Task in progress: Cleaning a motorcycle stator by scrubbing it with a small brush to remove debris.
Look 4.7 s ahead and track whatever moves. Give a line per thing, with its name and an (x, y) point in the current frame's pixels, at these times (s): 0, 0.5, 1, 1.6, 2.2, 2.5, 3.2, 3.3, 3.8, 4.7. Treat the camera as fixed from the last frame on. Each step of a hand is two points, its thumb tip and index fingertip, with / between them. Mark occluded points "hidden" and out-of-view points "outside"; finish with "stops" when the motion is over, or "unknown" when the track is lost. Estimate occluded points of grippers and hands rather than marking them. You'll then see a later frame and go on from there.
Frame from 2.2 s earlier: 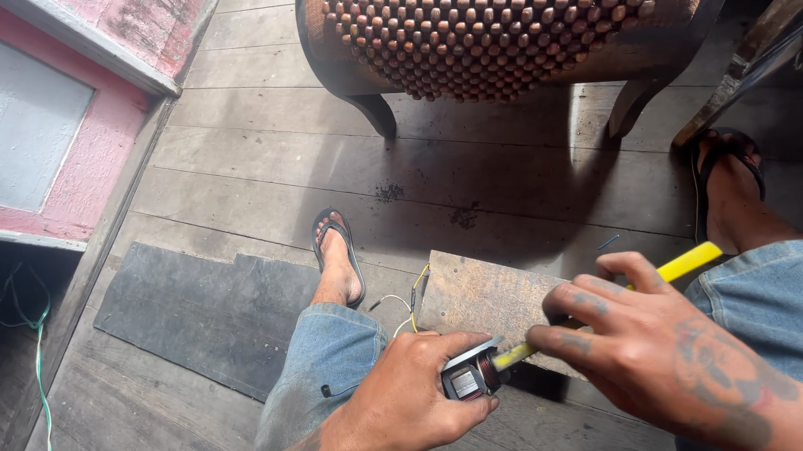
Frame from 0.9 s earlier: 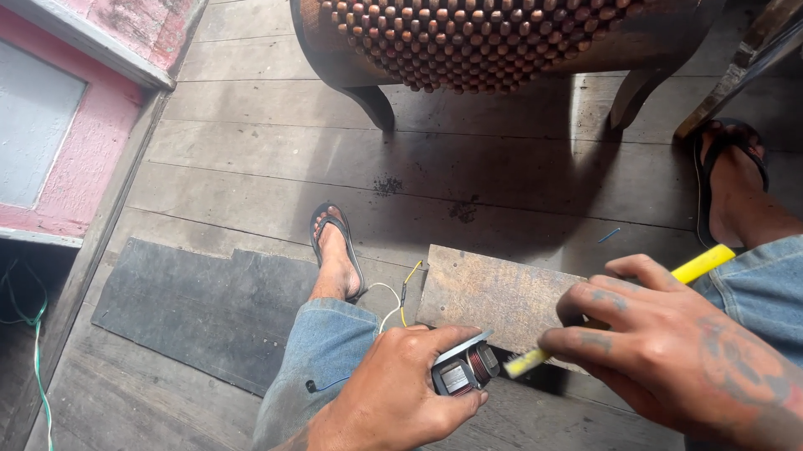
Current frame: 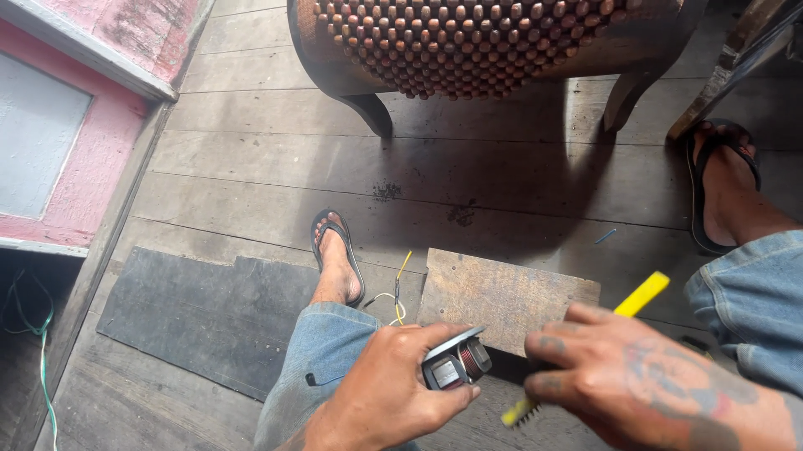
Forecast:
round motorcycle stator with copper coils: (455, 362) (454, 358) (460, 366) (442, 356) (452, 364) (450, 373) (434, 356) (437, 355) (443, 357) (451, 332)
small yellow wire brush: (586, 350) (589, 302) (590, 312) (598, 357) (580, 314) (570, 316) (621, 311) (615, 301) (600, 329) (621, 263)
left hand: (474, 392)/(483, 341) (471, 385)/(475, 349) (478, 395)/(476, 363) (461, 384)/(466, 340) (466, 394)/(468, 360) (463, 402)/(467, 360) (448, 384)/(450, 323) (450, 383)/(452, 327) (457, 384)/(459, 324) (467, 353)/(469, 296)
right hand: (554, 387)/(541, 392) (557, 327)/(511, 324) (546, 346)/(517, 340) (547, 400)/(553, 400) (538, 340)/(508, 341) (532, 342)/(504, 350) (555, 349)/(563, 356) (546, 335)/(550, 335) (549, 357)/(542, 358) (590, 265)/(580, 252)

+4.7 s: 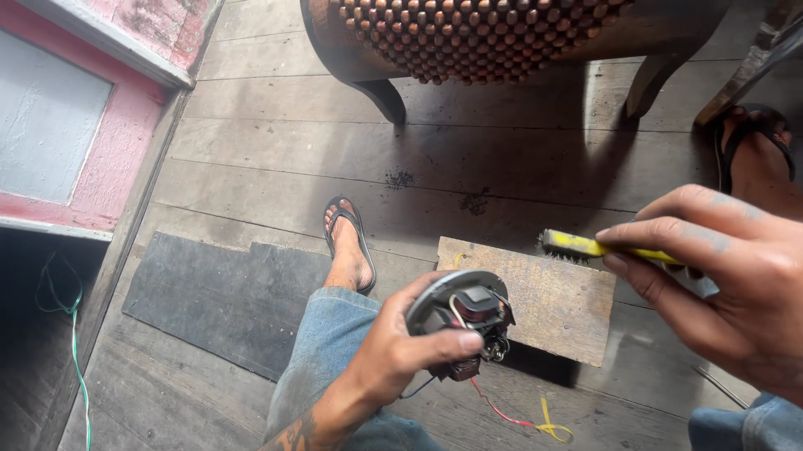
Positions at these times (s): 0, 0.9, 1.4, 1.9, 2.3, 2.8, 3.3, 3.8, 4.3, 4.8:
round motorcycle stator with copper coils: (462, 321) (444, 313) (439, 318) (428, 311) (425, 311) (431, 315) (399, 303) (438, 293) (475, 376) outside
small yellow wire brush: (640, 253) (586, 333) (575, 334) (572, 335) (592, 340) (580, 335) (601, 313) (682, 235) outside outside
left hand: (477, 342)/(482, 285) (408, 301)/(437, 264) (410, 308)/(434, 272) (400, 300)/(383, 232) (394, 304)/(382, 227) (405, 310)/(423, 264) (358, 300)/(349, 215) (411, 257)/(430, 246) (428, 341)/(445, 323) outside
right hand: (607, 255)/(597, 242) (537, 321)/(538, 305) (536, 336)/(526, 310) (544, 337)/(522, 316) (551, 341)/(535, 320) (548, 338)/(526, 317) (576, 316)/(567, 296) (635, 233)/(628, 213) (801, 215)/(799, 198) outside

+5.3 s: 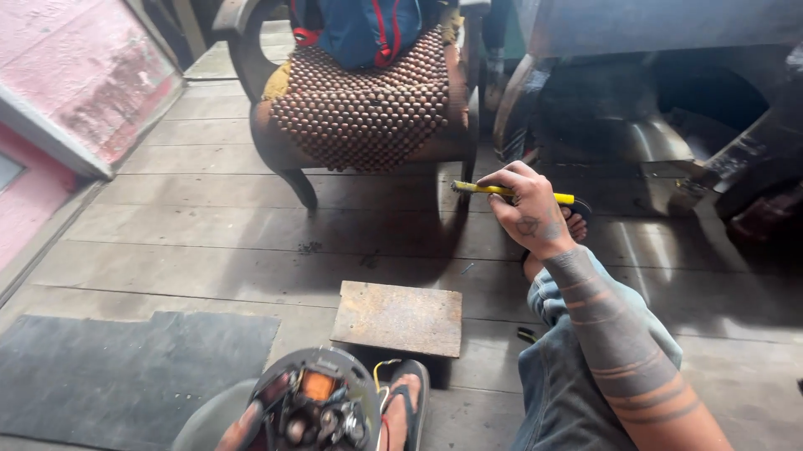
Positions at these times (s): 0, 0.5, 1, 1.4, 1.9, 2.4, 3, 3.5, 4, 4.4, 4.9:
round motorcycle stator with copper coils: (316, 403) (330, 345) (394, 284) (423, 221) (397, 241) (386, 238) stops
small yellow wire brush: (513, 193) (551, 166) (538, 112) (514, 170) (468, 173) (464, 194) (453, 206) (452, 220) (459, 220) (477, 202) (460, 207)
left hand: (280, 365)/(311, 350) (317, 307)/(344, 310) (356, 263)/(375, 251) (375, 205)/(405, 197) (354, 227)/(378, 218) (351, 225)/(379, 216) (345, 232)/(372, 218) (343, 236)/(367, 220) (344, 238)/(366, 221) (340, 235)/(358, 218) (349, 229)/(378, 218)
right hand: (492, 199)/(478, 189) (530, 183)/(508, 178) (520, 118)/(494, 110) (498, 173)/(483, 168) (462, 168)/(441, 170) (435, 213)/(439, 215) (414, 231)/(419, 231) (415, 235)/(424, 235) (415, 233)/(425, 235) (440, 214)/(446, 213) (419, 226)/(430, 233)

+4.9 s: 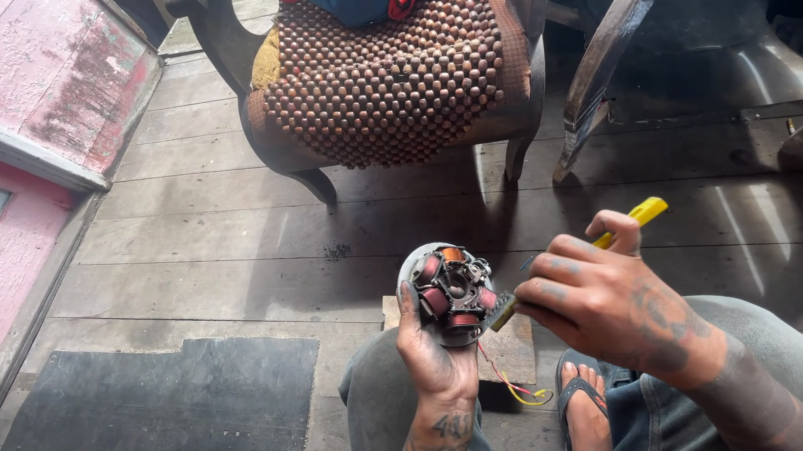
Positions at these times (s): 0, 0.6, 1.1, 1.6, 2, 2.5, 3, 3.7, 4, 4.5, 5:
round motorcycle stator with copper coils: (448, 292) (447, 289) (452, 288) (439, 288) (445, 289) (444, 291) (440, 289) (423, 293) (414, 296) (396, 292) (413, 297)
small yellow wire brush: (578, 263) (608, 241) (565, 275) (608, 252) (573, 268) (568, 270) (566, 264) (510, 332) (493, 346) (499, 354) (490, 349)
left hand: (403, 285)/(437, 260) (411, 274)/(427, 262) (416, 279)/(432, 263) (397, 279)/(420, 253) (409, 280)/(431, 258) (402, 283)/(424, 261) (400, 282)/(424, 261) (380, 303)/(394, 272) (372, 305)/(387, 276) (350, 308)/(359, 278) (371, 312)/(384, 281)
right hand: (516, 294)/(533, 302) (548, 270)/(554, 282) (507, 308)/(519, 312) (541, 284)/(551, 282) (511, 302)/(521, 306) (509, 302)/(518, 305) (507, 292)/(518, 293) (491, 326)/(498, 322) (487, 332)/(492, 347) (479, 351)/(489, 353) (477, 334)/(480, 338)

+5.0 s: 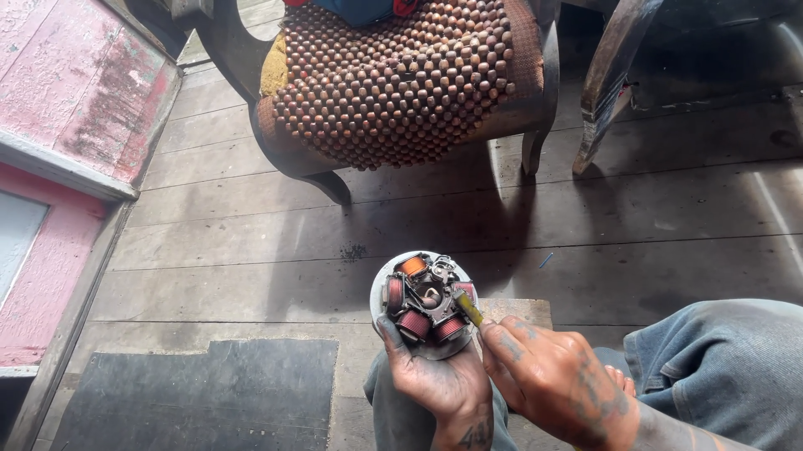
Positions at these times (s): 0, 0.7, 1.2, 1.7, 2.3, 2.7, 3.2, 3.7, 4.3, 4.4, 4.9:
round motorcycle stator with copper coils: (424, 303) (408, 300) (428, 303) (419, 301) (420, 297) (425, 300) (431, 301) (418, 301) (431, 305) (428, 306) (416, 307)
small yellow wire brush: (504, 357) (514, 364) (515, 362) (513, 368) (539, 362) (524, 370) (531, 362) (519, 371) (518, 363) (518, 363) (508, 374)
left hand: (381, 320)/(394, 287) (365, 324)/(373, 288) (385, 323)/(397, 289) (380, 323)/(390, 287) (373, 319)/(381, 286) (383, 317)/(393, 285) (383, 324)/(394, 287) (375, 324)/(387, 288) (394, 332)/(396, 297) (393, 333)/(396, 297) (371, 333)/(384, 291)
right hand: (490, 342)/(493, 346) (495, 357)/(507, 360) (499, 344)/(503, 354) (494, 354)/(511, 366) (510, 346)/(519, 350) (497, 353)/(504, 357) (508, 346)/(508, 341) (500, 358)/(507, 364) (505, 351)/(509, 354) (501, 353)/(507, 353) (491, 365)/(490, 359)

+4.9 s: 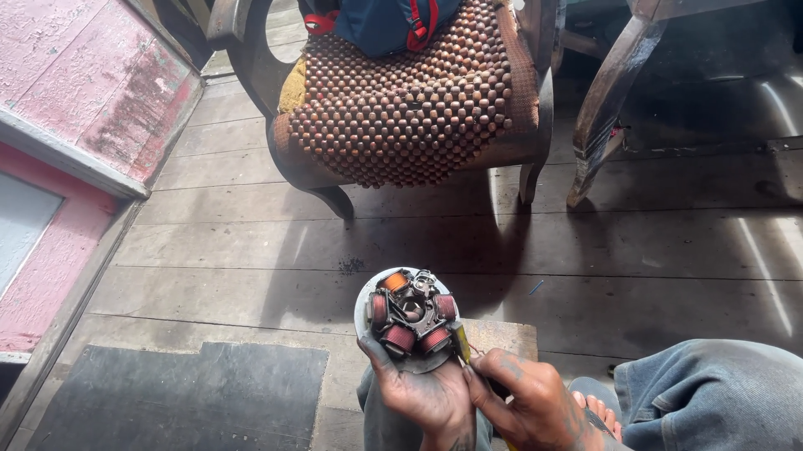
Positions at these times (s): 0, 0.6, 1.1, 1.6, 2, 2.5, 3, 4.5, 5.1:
round motorcycle stator with copper coils: (406, 318) (434, 310) (421, 320) (420, 318) (424, 316) (425, 315) (425, 316) (432, 314) (443, 313)
small yellow wire brush: (487, 388) (578, 287) (561, 327) (555, 330) (560, 322) (565, 323) (561, 328) (561, 323) (581, 293)
left hand: (362, 339)/(378, 301) (387, 311)/(411, 286) (383, 341)/(389, 309) (380, 333)/(399, 298) (381, 330)/(400, 296) (381, 325)/(403, 289) (384, 325)/(405, 292) (388, 320)/(409, 286) (394, 319)/(416, 286)
right hand: (471, 379)/(471, 373) (533, 308)/(527, 301) (502, 334)/(504, 325) (497, 333)/(500, 326) (502, 325)/(505, 319) (501, 330)/(506, 324) (500, 332)/(505, 326) (503, 330)/(507, 322) (531, 307)/(534, 299)

